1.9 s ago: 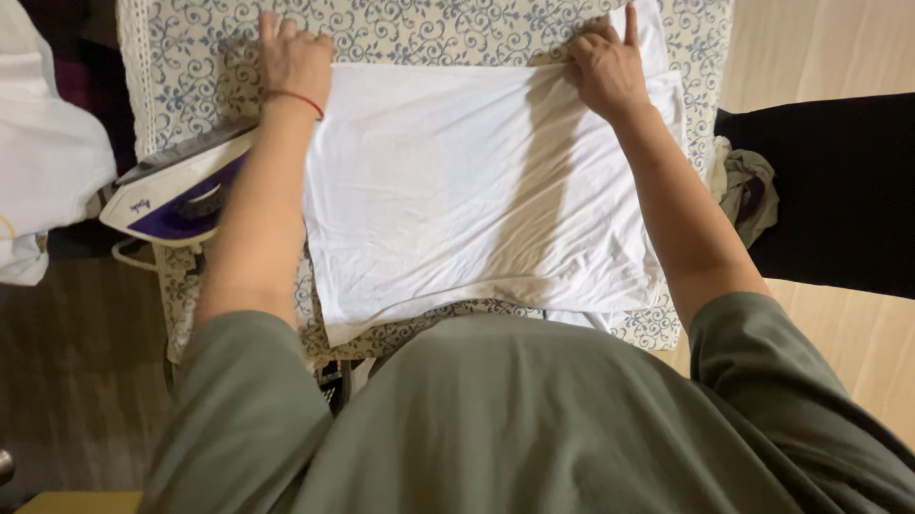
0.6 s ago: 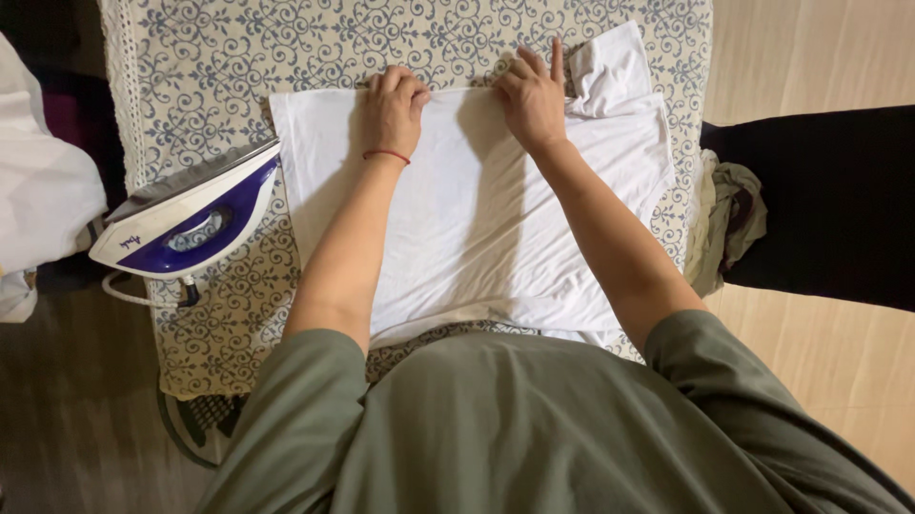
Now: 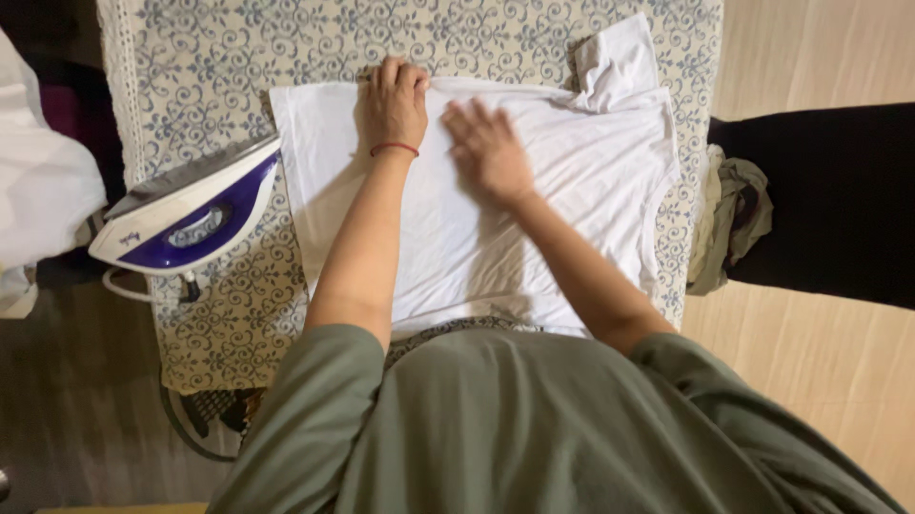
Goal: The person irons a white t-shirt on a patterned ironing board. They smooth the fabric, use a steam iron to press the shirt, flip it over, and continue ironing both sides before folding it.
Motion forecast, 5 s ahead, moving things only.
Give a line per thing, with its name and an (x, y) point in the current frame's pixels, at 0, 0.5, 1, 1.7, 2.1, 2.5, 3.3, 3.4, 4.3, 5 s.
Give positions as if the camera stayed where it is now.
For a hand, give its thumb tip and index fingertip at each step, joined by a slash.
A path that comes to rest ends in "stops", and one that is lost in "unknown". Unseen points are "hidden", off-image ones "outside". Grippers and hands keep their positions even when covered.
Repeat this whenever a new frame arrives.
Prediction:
white t-shirt: (475, 203) (468, 205) (468, 205) (449, 197) (450, 190) (446, 188) (459, 191) (460, 189) (475, 183) (470, 180)
white and purple steam iron: (197, 217) (197, 217) (156, 202) (259, 211) (230, 137) (235, 117) (277, 157) (305, 149) (429, 105) (481, 104)
left hand: (424, 82)/(420, 79) (375, 167)/(348, 128) (222, 208)/(182, 183) (277, 191)/(240, 157) (240, 105)/(202, 62) (239, 80)/(201, 34) (301, 157)/(293, 115) (320, 153)/(318, 113) (447, 116)/(445, 77) (500, 110)/(496, 79)
right hand: (452, 155)/(444, 118) (508, 133)/(505, 93) (427, 158)/(415, 119) (275, 75)/(268, 59) (307, 62)/(304, 58) (408, 69)/(401, 64) (473, 81)/(493, 69) (487, 82)/(500, 72) (578, 66)/(587, 51) (584, 58)/(603, 33)

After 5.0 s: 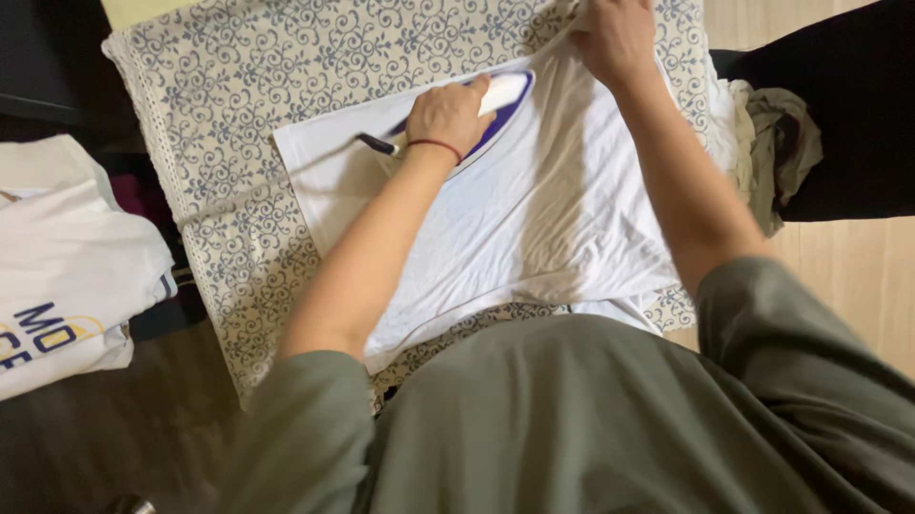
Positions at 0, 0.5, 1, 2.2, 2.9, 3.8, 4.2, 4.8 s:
white and purple steam iron: (469, 120) (486, 106) (381, 147) (486, 110) (518, 110) (633, 72) (586, 123) (640, 98)
left hand: (494, 118)/(483, 89) (511, 103)/(498, 71) (403, 150)/(391, 110) (510, 101)/(496, 69) (546, 119)/(546, 81) (667, 72)/(656, 48) (608, 130)/(615, 90) (673, 99)/(670, 69)
right hand: (577, 37)/(591, 7) (668, 65)/(669, 66) (669, 65)/(675, 71) (580, 34)/(583, 13) (673, 60)/(678, 62) (673, 125)/(679, 137) (692, 119)/(687, 131) (698, 120)/(689, 137)

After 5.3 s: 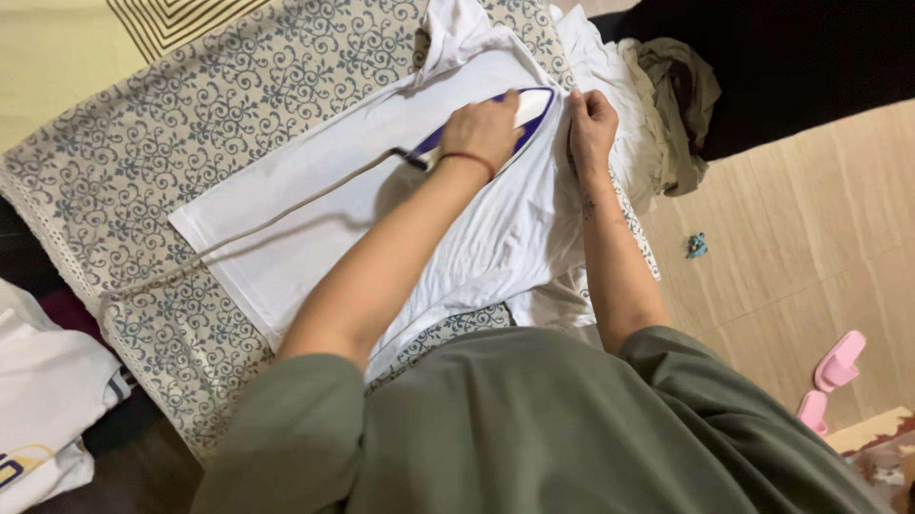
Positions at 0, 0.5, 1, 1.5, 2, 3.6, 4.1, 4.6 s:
white t-shirt: (415, 208) (403, 214) (413, 222) (404, 216) (374, 211) (381, 159) (375, 177) (366, 162)
white and purple steam iron: (489, 134) (386, 172) (333, 187) (225, 274) (182, 360) (202, 389) stops
left hand: (523, 132)/(509, 102) (409, 166)/(390, 135) (357, 167)/(338, 143) (244, 246)/(218, 234) (173, 333)/(162, 332) unknown
right hand: (579, 93)/(576, 111) (483, 84)/(517, 42) (505, 51)/(517, 35) (509, 48)/(530, 42) (404, 178)/(376, 149) outside (525, 133)/(537, 123) (546, 122)/(553, 127)

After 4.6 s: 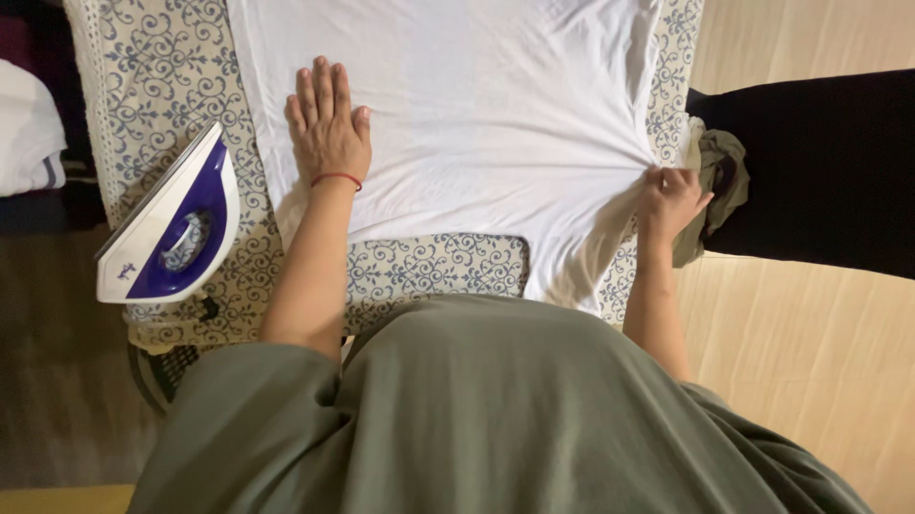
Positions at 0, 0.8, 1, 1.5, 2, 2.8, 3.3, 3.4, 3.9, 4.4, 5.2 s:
left hand: (365, 106)/(336, 61) (363, 104)/(331, 58) (363, 104)/(331, 59) (361, 102)/(328, 56) (347, 247)/(325, 205) (281, 233)/(274, 237) (328, 194)/(331, 183) (409, 170)/(409, 136) (376, 117)/(355, 70) (374, 95)/(343, 47) (379, 97)/(348, 49)
right hand: (654, 167)/(652, 174) (518, 242)/(520, 238) (518, 236)/(518, 229) (513, 245)/(508, 232) (446, 241)/(445, 234) (402, 237)/(404, 230) (404, 237)/(396, 229) (403, 240)/(392, 231) (424, 154)/(420, 142) (630, 14)/outside outside

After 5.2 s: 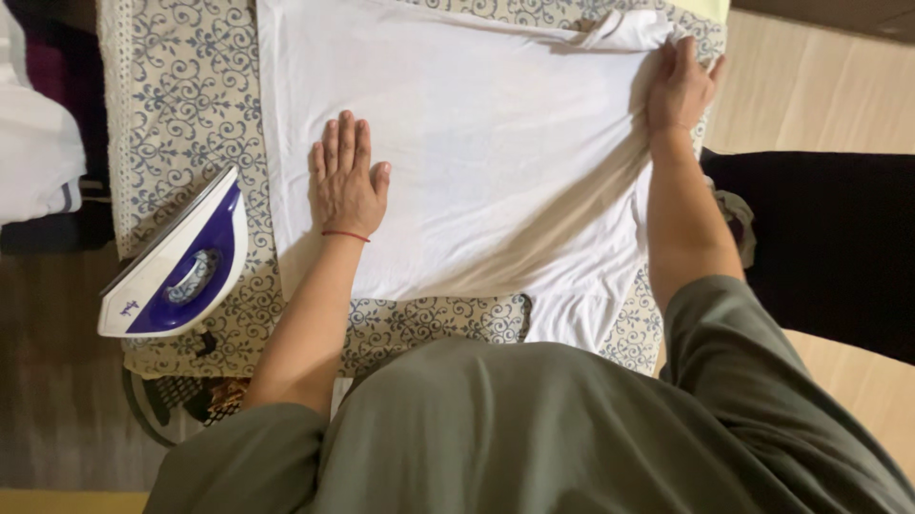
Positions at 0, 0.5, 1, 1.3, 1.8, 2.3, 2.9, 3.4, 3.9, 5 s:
white and purple steam iron: (183, 264) (183, 264) (183, 264) (183, 264) (183, 264) (125, 224) (282, 153) (253, 87) (271, 146) (290, 206)
left hand: (387, 164)/(361, 119) outside outside (390, 128)/(373, 82) (268, 257)/(256, 224) (191, 220)/(142, 187) (296, 120)/(272, 82) (250, 48)/(216, 3) (277, 130)/(243, 82) (317, 188)/(298, 159)
right hand: (673, 43)/(675, 48) (668, 20)/(677, 41) (631, 61)/(651, 15) (443, 142)/(443, 100) (452, 163)/(450, 121) (460, 196)/(463, 157) (420, 161)/(417, 123) (362, 62)/(356, 19) (373, 80)/(370, 32) (406, 287)/(394, 250)

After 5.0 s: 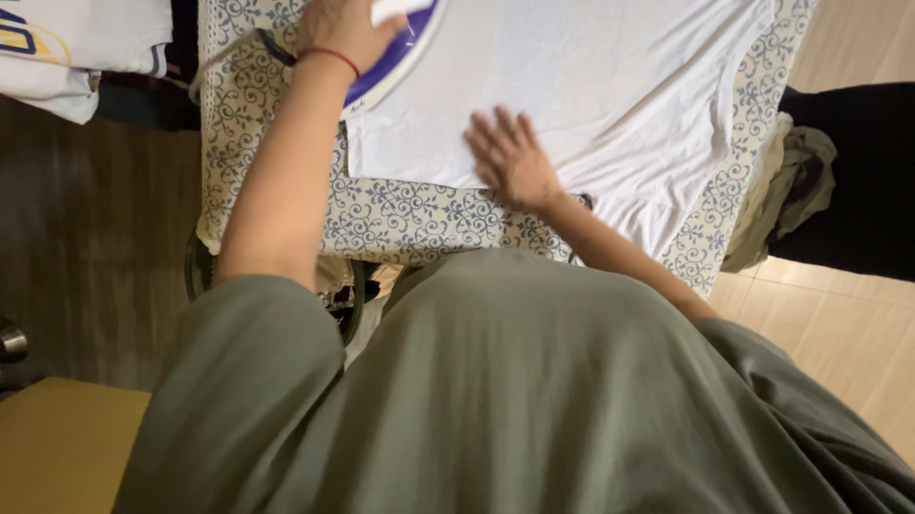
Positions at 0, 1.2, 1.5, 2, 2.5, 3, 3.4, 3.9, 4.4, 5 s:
white t-shirt: (540, 64) (540, 64) (539, 94) (516, 100) (516, 100) (525, 98) (534, 98) (534, 98) (534, 98) (551, 43)
white and purple steam iron: (383, 43) (415, 113) (407, 111) (398, 126) (394, 141) (454, 160) (477, 146) (483, 138) (432, 75) (505, 106)
left hand: (409, 33)/outside (431, 117)/(448, 82) (427, 114)/(443, 78) (418, 139)/(437, 108) (421, 165)/(435, 136) (476, 178)/(487, 147) (500, 161)/(507, 125) (507, 159)/(516, 125) (456, 65)/(450, 32) (526, 110)/(519, 72)
right hand: (478, 167)/(470, 125) (439, 218)/(432, 206) (371, 200)/(367, 173) (410, 233)/(402, 225) (575, 197)/(575, 191) (594, 205)/(588, 205) (544, 198)/(547, 190) (550, 203)/(549, 198) (628, 161)/(632, 156) (684, 149)/(686, 155)

